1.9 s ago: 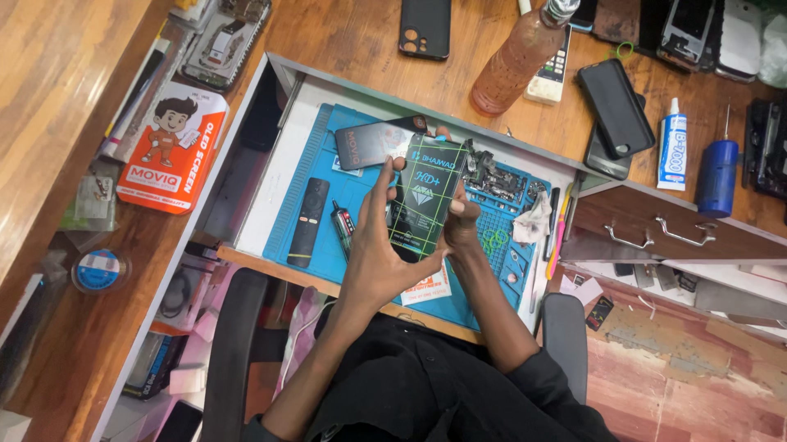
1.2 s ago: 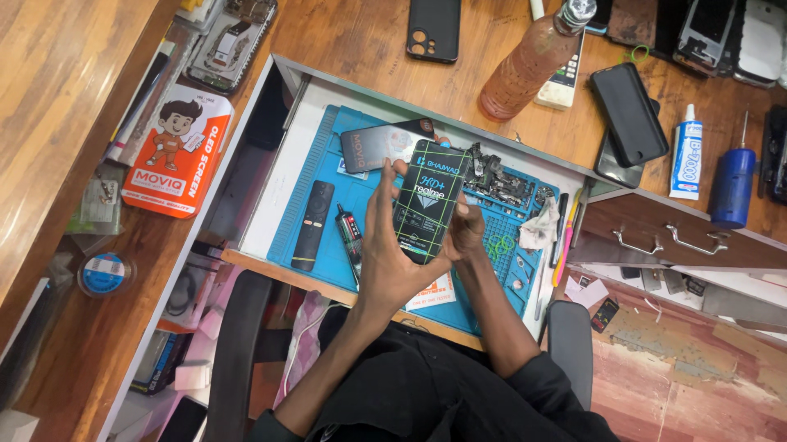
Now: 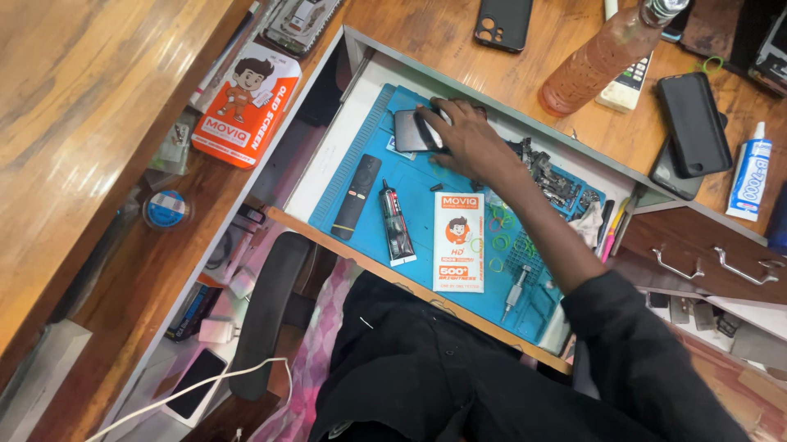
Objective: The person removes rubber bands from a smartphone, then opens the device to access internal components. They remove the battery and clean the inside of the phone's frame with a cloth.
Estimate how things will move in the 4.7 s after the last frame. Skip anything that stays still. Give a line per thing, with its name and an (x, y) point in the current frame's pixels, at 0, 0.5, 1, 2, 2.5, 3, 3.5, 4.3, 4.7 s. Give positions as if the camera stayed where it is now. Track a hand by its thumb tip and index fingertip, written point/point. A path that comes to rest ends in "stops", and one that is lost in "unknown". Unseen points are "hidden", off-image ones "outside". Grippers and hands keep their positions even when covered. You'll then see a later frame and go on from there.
open smartphone frame: (424, 131) (416, 132) (473, 150) (475, 191) (522, 184) (515, 194) (517, 193) (498, 185) (502, 185)
silver phone battery: hidden hidden (468, 144) (499, 184) (514, 204) (510, 219) (508, 211) (494, 195) (497, 200)
right hand: (432, 163)/(419, 105) (424, 161)/(410, 102) (498, 137)/(443, 118) (462, 218)/(479, 165) (580, 199)/(489, 180) (570, 211)/(478, 204) (576, 211)/(486, 200) (525, 181)/(485, 169) (540, 188)/(482, 182)

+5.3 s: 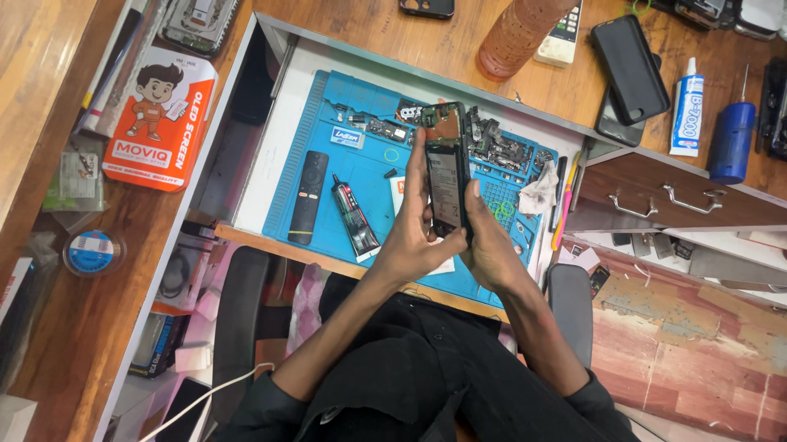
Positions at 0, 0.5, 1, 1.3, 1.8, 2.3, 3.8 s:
open smartphone frame: (448, 173) (447, 179) (442, 197) (458, 206) (479, 220) (519, 198) (455, 205)
silver phone battery: (444, 187) (437, 195) (425, 202) (439, 209) (448, 225) (353, 170) (366, 156)
left hand: (466, 232)/(412, 123) (466, 236)/(411, 123) (433, 233)/(401, 148) (439, 233)/(420, 163) (443, 247)/(440, 187) (362, 185)/(337, 128) (446, 180)/(450, 169)
right hand: (479, 174)/(424, 173) (456, 191)/(431, 156) (437, 211)/(435, 172) (451, 223)/(448, 192) (482, 226)/(466, 212) (533, 202)/(504, 177) (491, 212)/(455, 176)

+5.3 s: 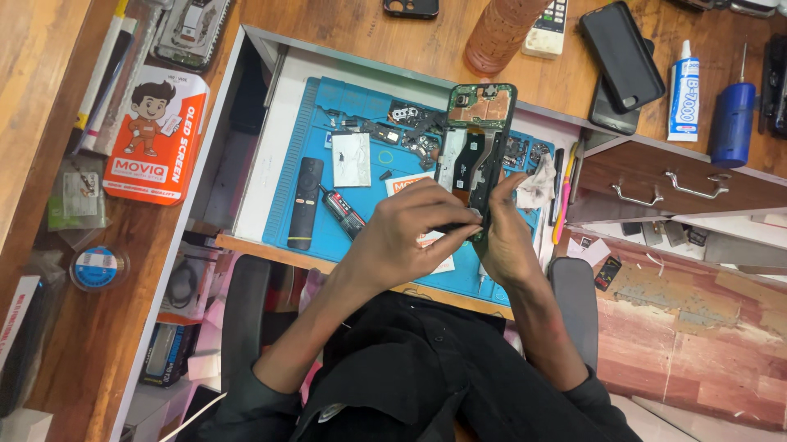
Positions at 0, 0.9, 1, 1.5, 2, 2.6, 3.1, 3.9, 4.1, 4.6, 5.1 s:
open smartphone frame: (472, 160) (476, 158) (477, 159) (484, 154) (472, 158) (468, 161) (433, 195) (423, 205) (421, 214) (424, 244) (422, 248)
left hand: (470, 236)/(475, 217) (458, 236)/(462, 217) (459, 236)/(463, 218) (458, 232)/(458, 212) (456, 231)/(457, 214) (452, 218)/(447, 189) (448, 198)/(427, 110) (435, 213)/(425, 136) (428, 238)/(419, 153) (425, 272)/(434, 169) (433, 259)/(431, 162)
right hand: (524, 162)/(460, 149) (507, 179)/(494, 146) (507, 178)/(495, 146) (503, 176)/(496, 132) (501, 172)/(489, 128) (505, 159)/(441, 133) (427, 230)/(459, 145) (413, 265)/(455, 151) (414, 283)/(458, 156) (439, 228)/(446, 195) (432, 228)/(439, 180)

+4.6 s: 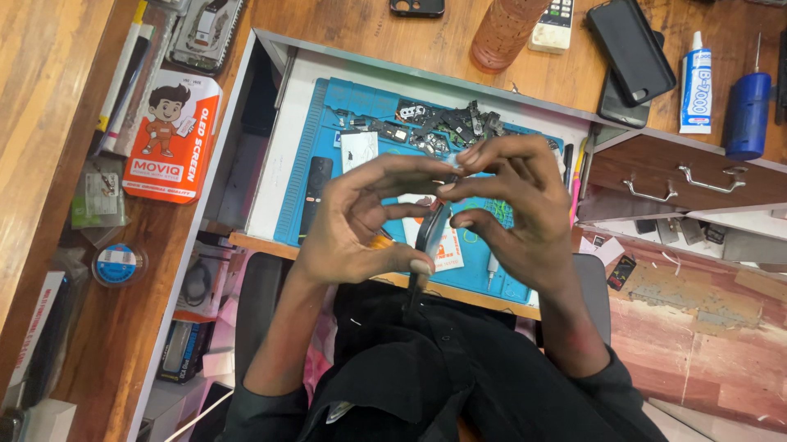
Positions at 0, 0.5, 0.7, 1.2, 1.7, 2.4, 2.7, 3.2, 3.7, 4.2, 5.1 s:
open smartphone frame: (428, 242) (426, 245) (425, 232) (423, 217) (415, 210) (314, 187) (334, 220) (367, 223) (399, 238) (406, 252) (396, 265)
phone screen panel with blue backing: (435, 237) (431, 242) (431, 230) (441, 220) (453, 217) (490, 195) (478, 184) (488, 175) (497, 167) (500, 168) (491, 150)
left hand: (429, 269)/(437, 168) (437, 256)/(434, 161) (442, 243)/(428, 152) (458, 222)/(425, 136) (450, 209)/(411, 118) (288, 137)/(288, 99) (276, 169)/(323, 140) (315, 166)/(368, 138) (335, 168)/(415, 136) (343, 167)/(431, 156) (373, 204)/(436, 189)
right hand: (443, 225)/(449, 193) (436, 226)/(443, 178) (434, 260)/(445, 173) (431, 250)/(459, 138) (447, 241)/(471, 136) (539, 167)/(488, 152) (515, 164)/(489, 154) (482, 180)/(501, 147) (486, 182)/(526, 153) (487, 183)/(525, 152) (418, 194)/(426, 177)

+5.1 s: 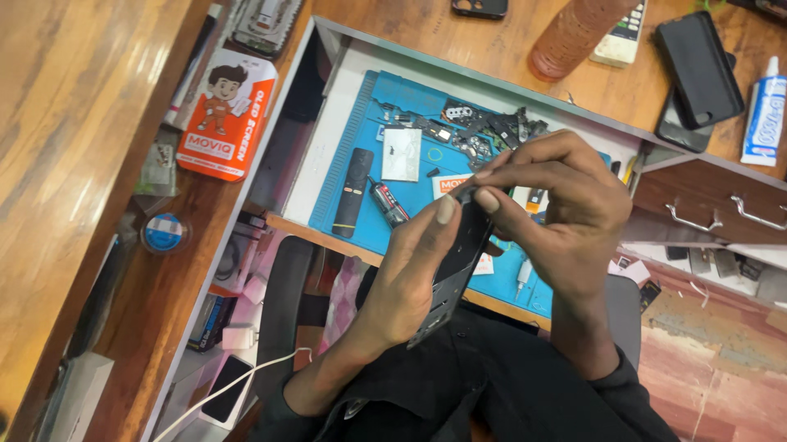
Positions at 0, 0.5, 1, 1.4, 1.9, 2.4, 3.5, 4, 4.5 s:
open smartphone frame: (454, 264) (459, 267) (465, 269) (463, 270) (462, 270) (462, 276) (458, 247) (466, 253) (381, 217)
left hand: (445, 201)/(499, 192) (463, 205)/(498, 218) (463, 205)/(503, 227) (461, 204)/(504, 220) (437, 192)/(497, 176) (412, 176)/(497, 170) (373, 166)/(476, 121) (367, 176)/(452, 122) (306, 172)/(386, 141)
right hand: (483, 195)/(494, 179) (486, 205)/(490, 193) (491, 203)/(489, 192) (494, 206)/(496, 188) (565, 192)/(555, 197) (558, 207)/(557, 180) (517, 245)/(534, 170) (543, 231)/(537, 187) (554, 220)/(555, 208)

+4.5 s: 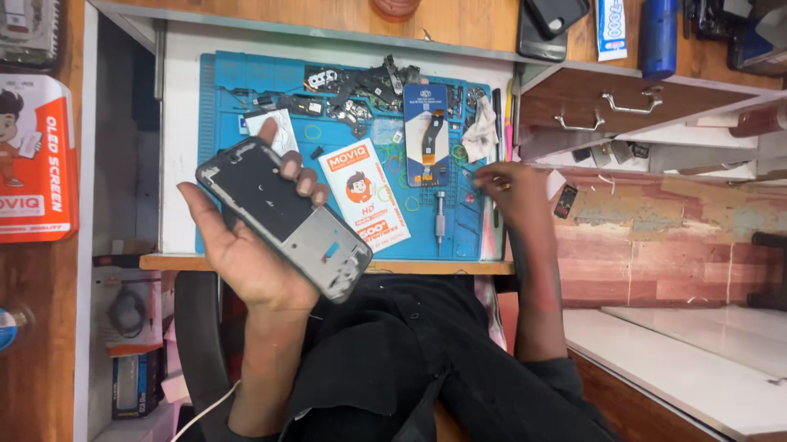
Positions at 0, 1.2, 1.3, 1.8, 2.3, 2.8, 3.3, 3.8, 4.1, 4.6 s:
open smartphone frame: (284, 220) (454, 260) (470, 255) (430, 232) (426, 236) (422, 236) (429, 239) stops
small scraper blade: (469, 174) (535, 156) (530, 151) (469, 150) (457, 141) (447, 141) (455, 140) (457, 140) (455, 141) (456, 149)
left hand: (177, 190)/(265, 134) (389, 242)/(467, 201) (397, 218)/(480, 191) (382, 240)/(435, 158) (368, 235)/(431, 156) (377, 234)/(428, 155) (421, 280)/(431, 156) (420, 296)/(433, 155) (412, 310)/(434, 160) (415, 313)/(429, 160)
right hand: (482, 175)/(480, 162) (539, 149)/(539, 139) (537, 136)/(539, 127) (480, 166)/(500, 146) (469, 153)/(482, 129) (455, 155)/(463, 134) (460, 153)/(467, 132) (461, 150)/(472, 130) (461, 157)/(472, 132) (456, 162)/(460, 143)

